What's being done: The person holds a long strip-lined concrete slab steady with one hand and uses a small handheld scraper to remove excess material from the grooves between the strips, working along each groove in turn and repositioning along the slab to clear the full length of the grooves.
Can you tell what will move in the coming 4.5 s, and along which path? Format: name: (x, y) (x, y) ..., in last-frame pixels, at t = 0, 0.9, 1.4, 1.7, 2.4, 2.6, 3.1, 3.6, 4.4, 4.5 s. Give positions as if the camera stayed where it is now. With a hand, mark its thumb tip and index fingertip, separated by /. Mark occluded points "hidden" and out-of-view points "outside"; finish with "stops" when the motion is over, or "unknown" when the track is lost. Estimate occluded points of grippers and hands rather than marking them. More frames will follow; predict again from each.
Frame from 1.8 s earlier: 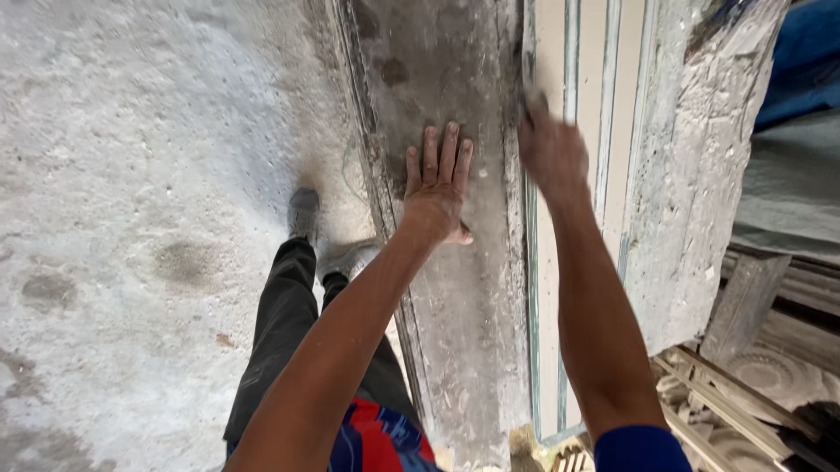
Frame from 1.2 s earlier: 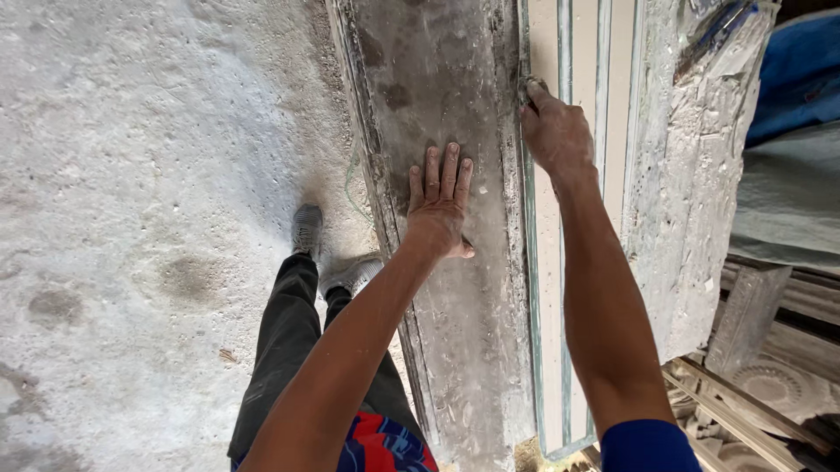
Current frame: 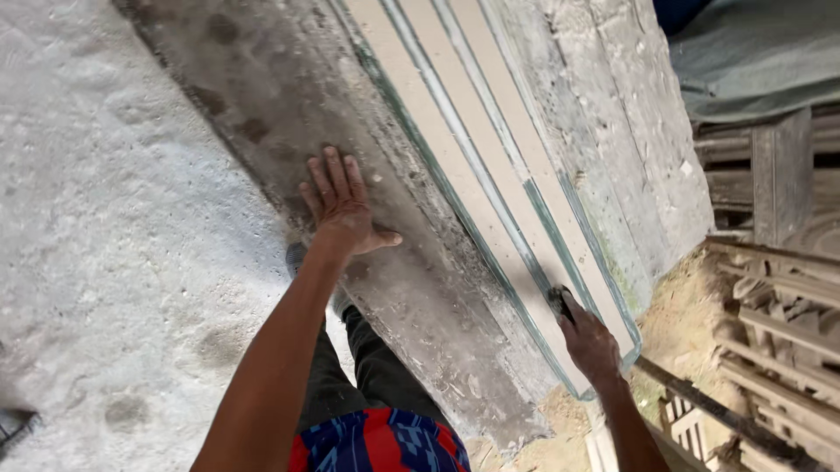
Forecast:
small metal scraper with red handle: (563, 305) (495, 235) (496, 250) (506, 262) (465, 188) (506, 259) (490, 223) (468, 189) (426, 117) (423, 112)
left hand: (398, 240)/(343, 155) (382, 250)/(317, 165) (379, 252)/(315, 169) (379, 253)/(316, 171) (380, 255)/(320, 172) (384, 257)/(322, 176) stops
right hand: (560, 318)/(566, 294) (496, 253)/(496, 233) (492, 265)/(495, 243) (503, 273)/(502, 247) (478, 207)/(463, 180) (507, 266)/(495, 245) (493, 224)/(481, 194) (468, 202)/(463, 171) (431, 127)/(432, 115) (432, 126)/(432, 109)

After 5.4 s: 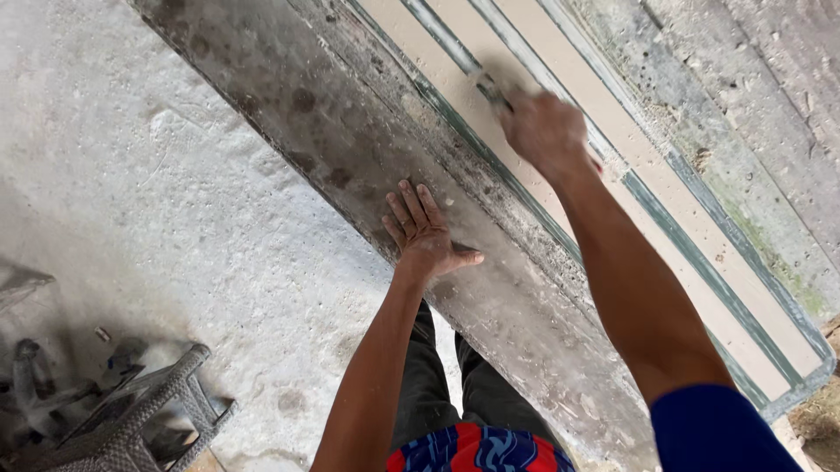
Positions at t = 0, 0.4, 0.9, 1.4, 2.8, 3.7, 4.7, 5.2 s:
small metal scraper with red handle: (499, 98) (514, 121) (510, 112) (501, 92) (777, 399) (687, 269) (649, 209) (642, 209)
left hand: (482, 257)/(412, 185) (484, 257)/(418, 182) (485, 257)/(418, 184) (486, 259)/(421, 183) (479, 259)/(410, 180) (459, 260)/(387, 184) (473, 258)/(403, 184) (470, 259)/(403, 187)
right hand: (497, 106)/(506, 97) (501, 131)/(509, 122) (501, 121)/(510, 103) (494, 96)/(505, 88) (758, 403)/(767, 378) (680, 278)/(681, 251) (640, 216)/(638, 191) (633, 215)/(631, 192)

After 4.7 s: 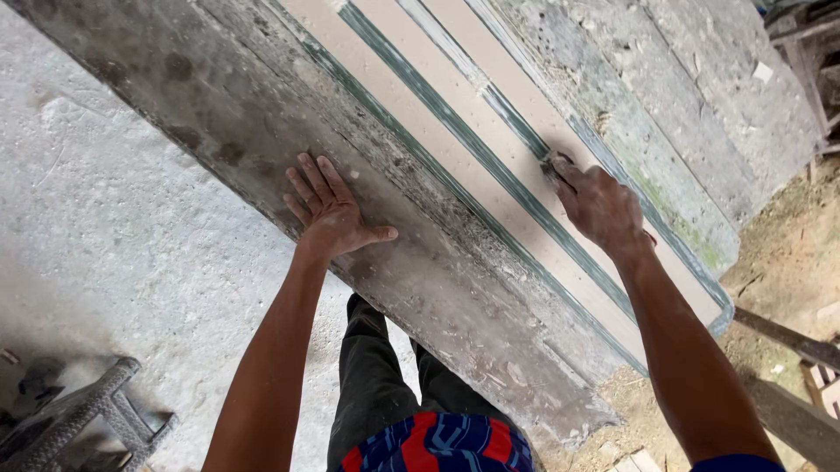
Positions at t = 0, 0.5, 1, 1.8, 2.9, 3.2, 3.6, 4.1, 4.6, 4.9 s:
small metal scraper with red handle: (559, 173) (553, 174) (520, 139) (513, 110) (411, 38) (494, 122) (474, 97) (478, 98) (550, 180) (583, 177)
left hand: (397, 234)/(318, 161) (395, 235)/(319, 165) (378, 215)/(335, 164) (195, 8)/(148, 15) outside outside outside outside outside outside
right hand: (551, 180)/(549, 157) (545, 179)/(544, 158) (510, 140)/(510, 128) (499, 110)/(497, 93) (411, 55)/(411, 29) (487, 132)/(489, 109) (461, 101)/(467, 85) (468, 105)/(475, 89) (537, 190)/(545, 168) (571, 180)/(574, 170)

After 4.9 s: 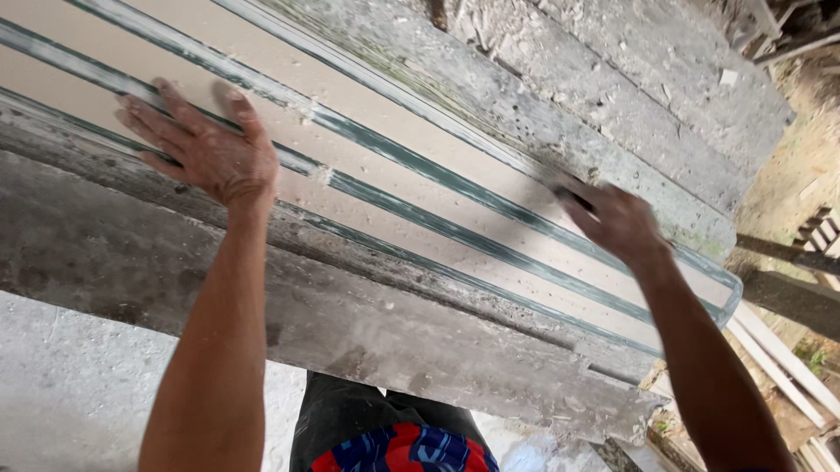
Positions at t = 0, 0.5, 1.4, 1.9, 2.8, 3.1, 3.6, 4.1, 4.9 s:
small metal scraper with red handle: (575, 198) (561, 188) (587, 209) (552, 192) (513, 161) (559, 182) (556, 163) (534, 162) (477, 126)
left hand: (231, 94)/(153, 78) (220, 96)/(143, 84) (211, 100)/(137, 82) (218, 96)/(140, 81) (222, 91)/(143, 78) (222, 92)/(145, 80) (229, 86)/(148, 74) (235, 82)/(155, 68) (236, 74)/(152, 63)
right hand: (565, 206)/(563, 190) (556, 199)/(552, 178) (577, 218)/(571, 193) (543, 193)/(533, 175) (510, 166)/(510, 145) (541, 183)/(540, 159) (532, 170)/(524, 148) (516, 165)/(519, 144) (481, 141)/(487, 124)

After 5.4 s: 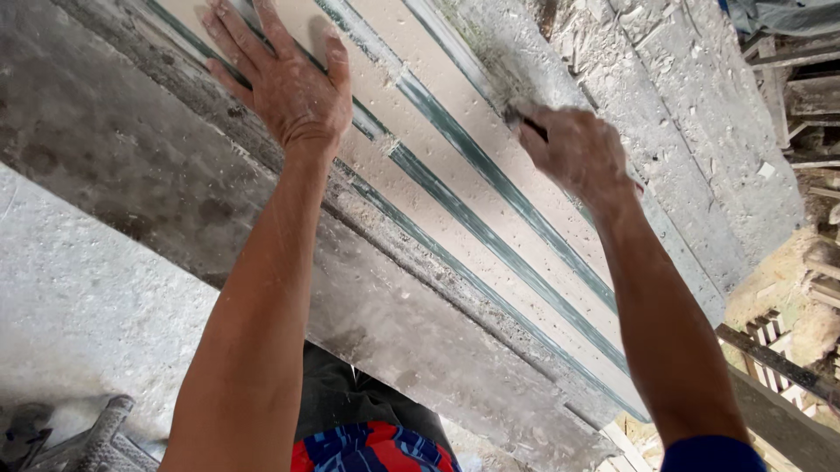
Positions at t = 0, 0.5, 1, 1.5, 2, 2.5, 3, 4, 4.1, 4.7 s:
small metal scraper with red handle: (528, 123) (504, 88) (482, 86) (468, 51) (464, 20) (436, 17) outside outside outside (524, 94)
left hand: (330, 30)/outside (330, 31)/outside (331, 34)/outside (337, 39)/outside (337, 33)/outside (339, 34)/outside (345, 37)/outside (342, 35)/outside (343, 38)/outside (334, 50)/(261, 11)
right hand: (528, 134)/(523, 119) (508, 101)/(501, 78) (480, 101)/(486, 85) (464, 65)/(466, 46) (468, 26)/(459, 20) (438, 31)/(444, 19) outside outside outside (508, 101)/(510, 99)

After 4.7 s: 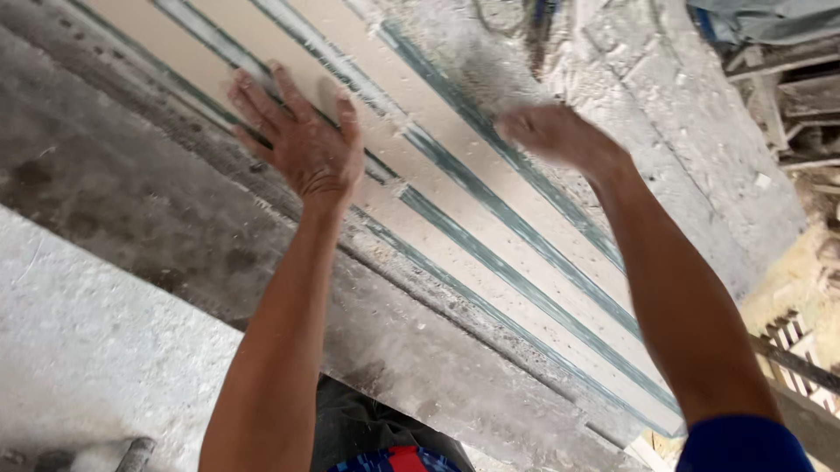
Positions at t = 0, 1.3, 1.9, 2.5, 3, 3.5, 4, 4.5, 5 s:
small metal scraper with red handle: (518, 123) (637, 279) (578, 215) (532, 229) (485, 187) (468, 171) (473, 168) (469, 162) (440, 128)
left hand: (339, 99)/(272, 70) (316, 90)/(250, 60) (325, 84)/(258, 55) (335, 78)/(265, 53) (335, 80)/(268, 53) (358, 95)/(287, 64) (255, 0)/outside outside outside
right hand: (504, 131)/(506, 129) (619, 274)/(617, 250) (562, 222)/(562, 193) (519, 234)/(515, 210) (476, 201)/(476, 172) (448, 162)/(454, 132) (461, 176)/(466, 144) (453, 168)/(461, 142) (423, 128)/(429, 103)

